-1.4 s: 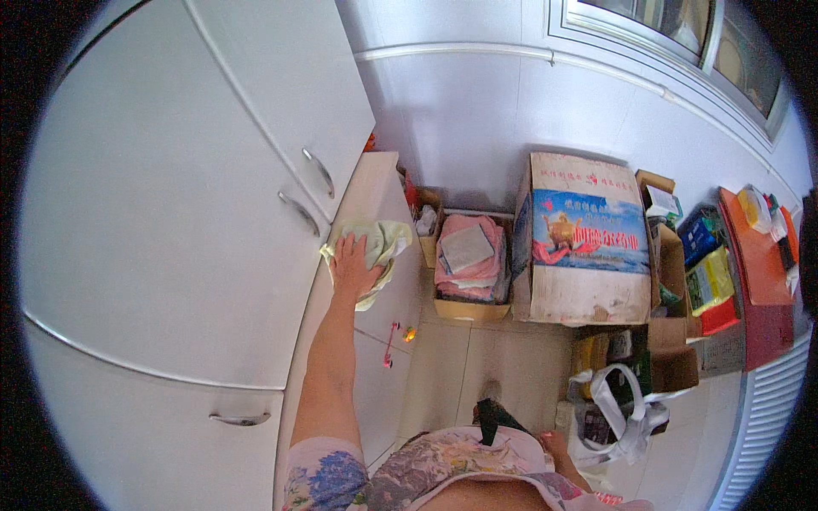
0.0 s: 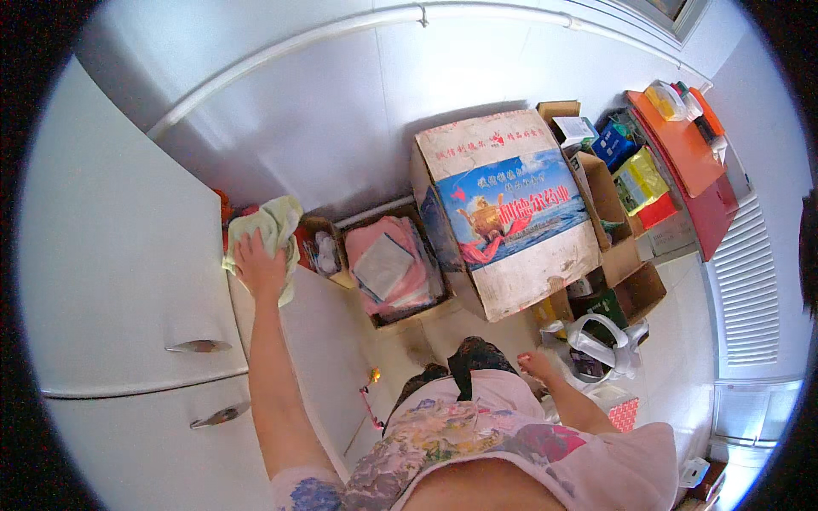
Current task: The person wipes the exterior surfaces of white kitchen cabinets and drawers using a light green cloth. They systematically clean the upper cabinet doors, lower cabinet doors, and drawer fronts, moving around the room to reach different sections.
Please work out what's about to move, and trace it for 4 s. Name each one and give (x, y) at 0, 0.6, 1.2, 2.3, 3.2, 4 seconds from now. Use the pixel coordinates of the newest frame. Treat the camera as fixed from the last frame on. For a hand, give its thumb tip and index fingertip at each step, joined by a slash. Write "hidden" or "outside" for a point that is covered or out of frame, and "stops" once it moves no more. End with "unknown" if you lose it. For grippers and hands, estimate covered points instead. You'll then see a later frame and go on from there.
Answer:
light green cloth: (266, 240) (280, 273) (364, 296) (262, 373) (290, 360) (297, 369)
left hand: (280, 255)/(256, 232) (289, 293)/(265, 271) (373, 308)/(339, 294) (308, 457)/(296, 455) (314, 455)/(300, 454) (464, 465)/(454, 466)
right hand: (518, 360)/(517, 362) (474, 306)/(473, 302) (369, 306)/(356, 300) (291, 361)/(253, 353) (296, 329)/(271, 348) (310, 349)/(278, 372)

